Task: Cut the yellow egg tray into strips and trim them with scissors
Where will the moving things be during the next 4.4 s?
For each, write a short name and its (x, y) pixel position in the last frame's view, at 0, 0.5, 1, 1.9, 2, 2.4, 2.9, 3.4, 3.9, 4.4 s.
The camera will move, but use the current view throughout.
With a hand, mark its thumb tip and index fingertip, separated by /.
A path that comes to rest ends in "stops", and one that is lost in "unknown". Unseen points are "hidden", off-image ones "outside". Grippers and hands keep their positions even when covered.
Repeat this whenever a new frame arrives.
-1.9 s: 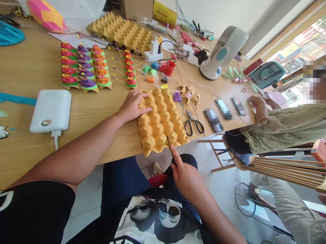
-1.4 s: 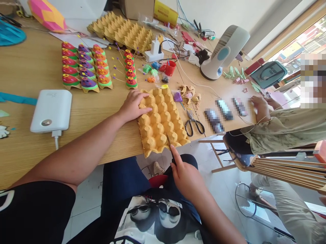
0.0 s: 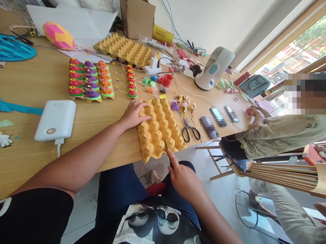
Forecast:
red and black utility knife: (170, 157) (170, 160) (171, 161) (171, 160) (172, 161) (169, 155) (177, 153) (169, 150) stops
right hand: (171, 167)/(170, 151) (171, 171)/(170, 153) (172, 172)/(171, 154) (172, 170)/(170, 153) (173, 175)/(171, 156) (169, 165)/(168, 149) (180, 164)/(176, 152) (173, 161)/(169, 146) (174, 160)/(170, 146) (174, 163)/(170, 147)

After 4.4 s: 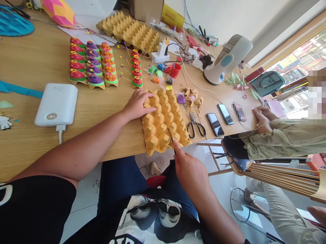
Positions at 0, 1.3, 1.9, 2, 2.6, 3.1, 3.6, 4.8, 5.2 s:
yellow egg tray: (164, 121) (165, 122) (166, 122) (166, 123) (166, 122) (165, 124) (163, 118) (158, 125) (159, 124)
red and black utility knife: (175, 147) (203, 125) (189, 110) (188, 109) (185, 107) (187, 110) (190, 114) hidden hidden
left hand: (154, 110)/(154, 97) (155, 111)/(155, 98) (155, 111)/(155, 98) (155, 110)/(155, 97) (155, 111)/(155, 98) (155, 111)/(156, 97) (156, 104)/(154, 85) (141, 92)/(148, 96) (142, 91)/(150, 97)
right hand: (178, 159)/(175, 142) (201, 131)/(200, 135) (189, 116)/(189, 111) (188, 115)/(188, 111) (182, 111)/(181, 108) (174, 108)/(176, 107) (176, 86)/(176, 85) (171, 92)/(165, 92) (173, 93)/(167, 92)

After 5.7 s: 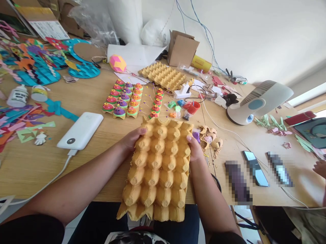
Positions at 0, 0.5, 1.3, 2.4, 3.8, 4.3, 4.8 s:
yellow egg tray: (160, 167) (160, 168) (160, 168) (160, 167) (161, 166) (166, 147) (164, 149)
left hand: (148, 130)/(161, 133) (147, 130)/(160, 132) (145, 130)/(161, 134) (145, 130)/(159, 135) (145, 128)/(159, 130) (146, 123)/(158, 125) (153, 134)/(161, 133)
right hand: (184, 136)/(179, 129) (184, 136)/(181, 129) (185, 137)/(181, 128) (185, 135)/(181, 128) (187, 133)/(181, 130) (190, 131)/(182, 129) (182, 135)/(178, 134)

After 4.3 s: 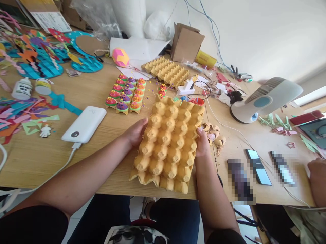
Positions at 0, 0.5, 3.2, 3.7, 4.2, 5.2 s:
yellow egg tray: (169, 143) (167, 145) (167, 147) (162, 158) stops
left hand: (149, 118)/(162, 121) (156, 130)/(164, 129) (149, 121)/(157, 127) (151, 129)/(159, 131) (149, 131)/(161, 133) (149, 131)/(163, 131)
right hand: (193, 127)/(186, 125) (185, 132)/(181, 131) (192, 131)/(183, 127) (183, 136)/(180, 131) (183, 138)/(179, 130) (183, 139)/(181, 133)

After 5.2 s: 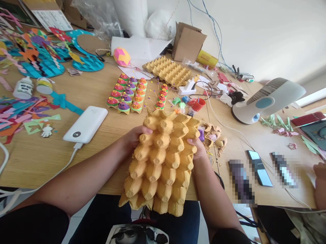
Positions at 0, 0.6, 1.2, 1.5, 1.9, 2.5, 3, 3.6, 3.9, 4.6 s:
yellow egg tray: (163, 160) (163, 161) (163, 161) (164, 161) (166, 153) (171, 139) stops
left hand: (151, 132)/(165, 132) (150, 132)/(165, 132) (149, 132)/(161, 134) (150, 132)/(159, 135) (150, 126)/(161, 127) (156, 130)/(165, 128) (155, 130)/(165, 132) (156, 130)/(161, 131) (154, 130)/(160, 131) (155, 129)/(163, 129)
right hand: (185, 140)/(183, 133) (185, 140)/(182, 133) (186, 140)/(182, 133) (185, 140)/(181, 133) (194, 135)/(183, 136) (195, 131)/(185, 128) (189, 134)/(184, 131) (187, 139)/(183, 135) (187, 139)/(184, 134) (187, 136)/(183, 130)

